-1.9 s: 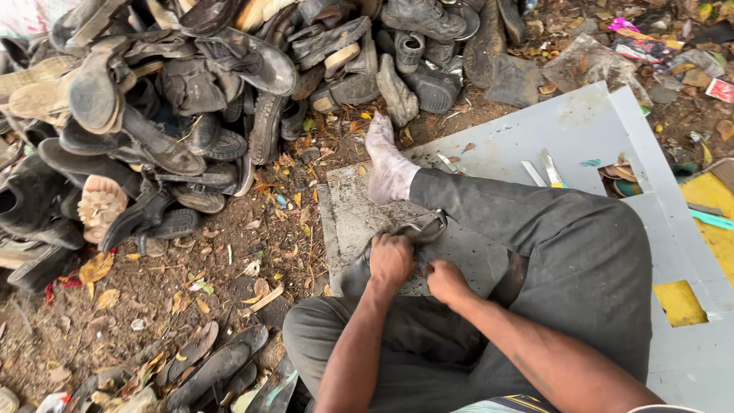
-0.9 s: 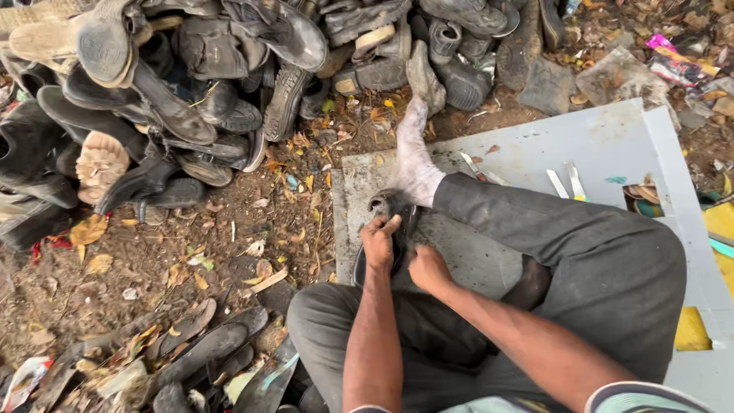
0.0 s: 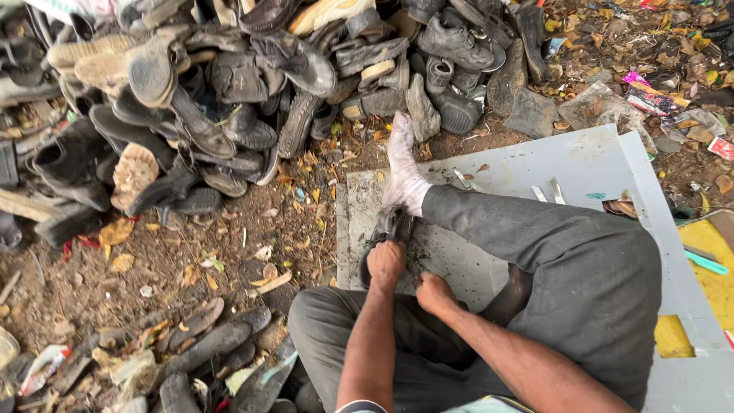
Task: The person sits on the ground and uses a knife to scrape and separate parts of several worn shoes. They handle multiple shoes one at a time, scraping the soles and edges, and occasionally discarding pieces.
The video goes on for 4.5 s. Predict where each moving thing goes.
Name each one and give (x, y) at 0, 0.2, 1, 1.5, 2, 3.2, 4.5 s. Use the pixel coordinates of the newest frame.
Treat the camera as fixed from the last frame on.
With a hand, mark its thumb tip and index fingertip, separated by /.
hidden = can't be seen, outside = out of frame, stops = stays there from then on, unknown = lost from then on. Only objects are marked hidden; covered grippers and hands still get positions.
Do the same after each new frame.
red-handled knife: (417, 275) (426, 267) (417, 278) (413, 292) (405, 288) (413, 245) (387, 246)
worn black shoe: (387, 239) (394, 233) (384, 240) (389, 240) (389, 240) (374, 251) (356, 249)
left hand: (402, 241)/(394, 254) (406, 235)/(398, 248) (391, 234)/(395, 250) (389, 230)/(386, 245) (381, 229)/(378, 245) (377, 225)/(368, 227) (366, 227)/(363, 231)
right hand: (420, 281)/(422, 280) (428, 268)/(432, 270) (421, 285)/(424, 292) (416, 298)/(418, 307) (401, 297)/(402, 307) (419, 258)/(415, 245) (396, 261)/(391, 256)

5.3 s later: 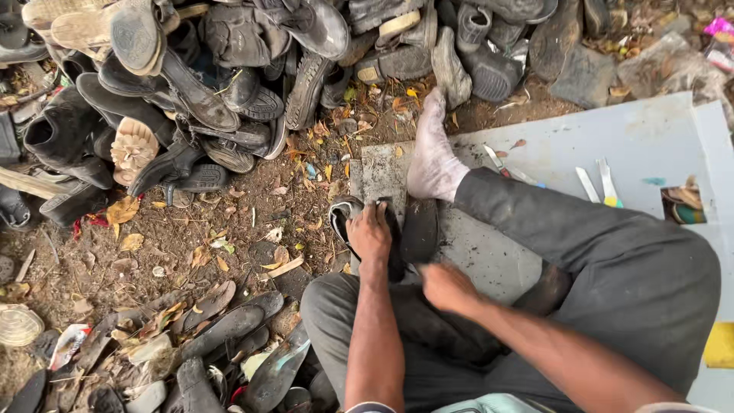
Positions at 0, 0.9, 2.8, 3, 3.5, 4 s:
red-handled knife: (417, 271) (441, 242) (460, 217) (445, 215) (496, 180) (545, 95)
dark flat shoe sole: (420, 229) (420, 229) (390, 255) hidden hidden hidden
black lace-up shoe: (493, 73) (493, 73) (493, 73) (493, 73) (493, 73) (513, 87)
left hand: (379, 209)/(373, 209) (385, 213)/(371, 216) (355, 294)/(356, 264) (252, 273)/(240, 259) (390, 198)/(380, 190) (404, 192)/(396, 187)
right hand: (428, 285)/(422, 279) (452, 255)/(447, 245) (461, 241)/(471, 244) (448, 236)/(455, 240) (475, 184)/(475, 184) (524, 74)/(526, 92)

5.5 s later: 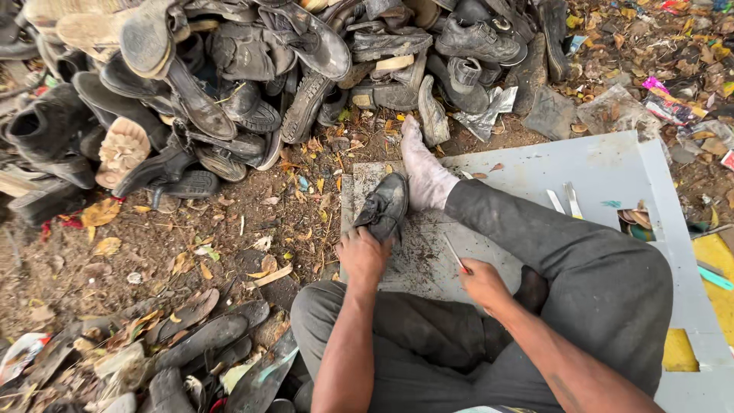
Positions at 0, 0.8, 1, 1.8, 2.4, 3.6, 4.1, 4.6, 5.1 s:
red-handled knife: (456, 257) (409, 248) (383, 237) (391, 245) (382, 249) (440, 287) (440, 276) (436, 273) (433, 270)
black lace-up shoe: (384, 209) (377, 220) (375, 217) (376, 222) (382, 224) (412, 231) (427, 235) (433, 236) (440, 227)
left hand: (384, 233)/(362, 235) (376, 246)/(373, 247) (376, 250)/(375, 250) (376, 253)/(372, 252) (376, 252)/(374, 254) (416, 247)/(417, 250) (426, 249)/(427, 247) (425, 238)/(423, 242) (431, 252)/(441, 244)
right hand: (459, 276)/(459, 276) (427, 262)/(425, 258) (401, 248)/(400, 245) (410, 262)/(410, 259) (393, 258)/(395, 265) (445, 291)/(444, 289) (440, 293)/(438, 292) (433, 281)/(427, 295) (432, 265)/(431, 276)

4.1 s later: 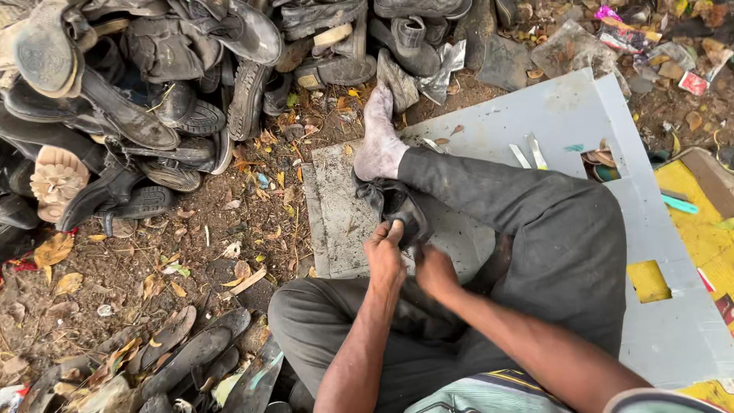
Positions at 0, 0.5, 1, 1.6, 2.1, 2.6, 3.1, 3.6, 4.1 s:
red-handled knife: (417, 250) (413, 247) (409, 244) (400, 218) (396, 235) (389, 248) (397, 229) (387, 247) (388, 263)
black lace-up shoe: (396, 211) (402, 210) (407, 201) (362, 225) (354, 232) (352, 227) (357, 223) (354, 227) (360, 223)
left hand: (396, 226)/(398, 223) (394, 215)/(392, 219) (401, 229)/(409, 218) (389, 211)/(382, 219) (369, 207)/(365, 221) (347, 206)/(354, 207) (387, 216)/(370, 207) (360, 216)/(348, 217) (364, 212)/(351, 213)
right hand: (419, 267)/(418, 266) (411, 256)/(407, 271) (408, 240)/(408, 252) (403, 223)/(404, 227) (397, 238)/(399, 238) (390, 253)/(392, 254) (397, 230)/(399, 232) (389, 251)/(392, 253) (396, 271)/(396, 277)

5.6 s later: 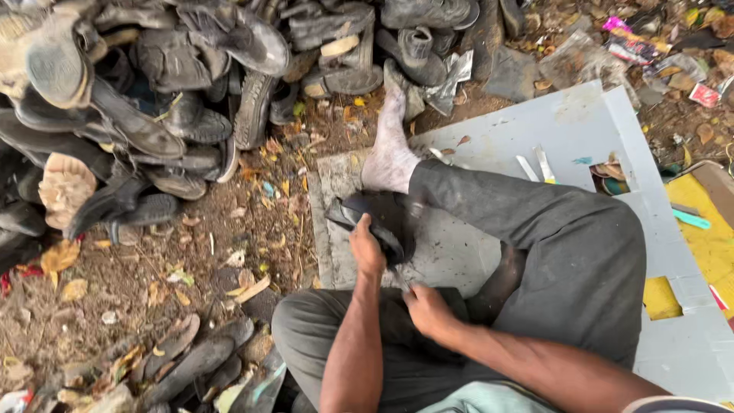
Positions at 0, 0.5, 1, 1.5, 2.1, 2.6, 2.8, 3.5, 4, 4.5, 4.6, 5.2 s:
red-handled knife: (404, 285) (448, 275) (402, 227) (362, 187) (359, 192) (390, 258) (402, 263) (411, 259) (444, 245) (425, 245) (428, 246) (417, 233)
black lace-up shoe: (376, 225) (355, 227) (330, 236) (305, 205) (303, 197) (308, 234) (304, 262) (313, 334) (299, 335) (310, 267) (310, 262) (319, 239)
black rubber shoe sole: hidden (381, 227) (381, 227) (381, 227) (381, 227) (381, 227) (381, 227) (381, 227) (381, 227) (398, 248) (399, 246) (401, 242)
dark insole with white logo: hidden (438, 268) (420, 211) stops
left hand: (364, 216)/(377, 220) (357, 226)/(359, 239) (357, 224)/(351, 195) (352, 200)/(347, 206) (348, 204)/(346, 216) (328, 221)/(329, 235) (326, 238)/(327, 250) (382, 281)/(374, 289) (313, 314)/(311, 318) (399, 224)/(369, 202) (406, 227)/(367, 193) (387, 221)/(367, 214)
right hand: (407, 294)/(409, 294) (460, 288)/(460, 281) (455, 274)/(455, 273) (374, 202)/(367, 191) (376, 215)/(366, 202) (404, 263)/(391, 256) (425, 276)/(400, 258) (436, 262)/(411, 253) (474, 261)/(458, 248) (435, 252)/(428, 242) (438, 254)/(429, 243) (431, 242)/(425, 229)

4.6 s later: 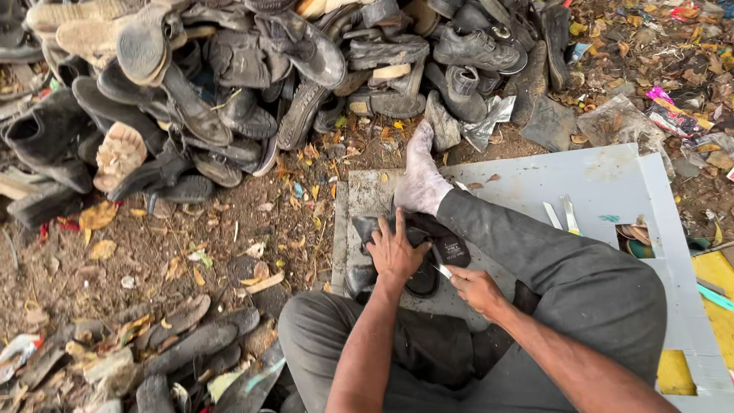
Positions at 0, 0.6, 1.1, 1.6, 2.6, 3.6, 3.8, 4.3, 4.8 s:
red-handled knife: (444, 270) (436, 256) (438, 241) (438, 244) (419, 255) (401, 240) (408, 236) (367, 231) (332, 206)
black lace-up shoe: (367, 252) (379, 233) (379, 233) (379, 233) (379, 233) (379, 233) (379, 233) (379, 233) hidden
black rubber shoe sole: (419, 264) (419, 261) (413, 252) (418, 254) (398, 266) (358, 225) (351, 221) (356, 233) (359, 267)
dark insole with white logo: (445, 243) (445, 243) (445, 243) (445, 243) (445, 243) (393, 232) (391, 239) (295, 243) (306, 203)
dark olive shoe liner: hidden hidden hidden (405, 235) (396, 226) (393, 218) (392, 219) (258, 227) (316, 197)
left hand: (426, 248)/(395, 208) (408, 239)/(389, 229) (397, 225)/(377, 214) (406, 234)/(392, 217) (380, 233)/(373, 233) (393, 253)/(384, 251) (385, 258)/(371, 246) (286, 252)/(277, 252) (323, 231)/(312, 227)
right hand: (453, 279)/(445, 268) (448, 266)/(444, 253) (444, 257)/(437, 240) (447, 261)/(445, 247) (432, 264)/(428, 252) (404, 259)/(402, 257) (414, 260)/(406, 249) (372, 248)/(375, 237) (335, 232)/(335, 231)

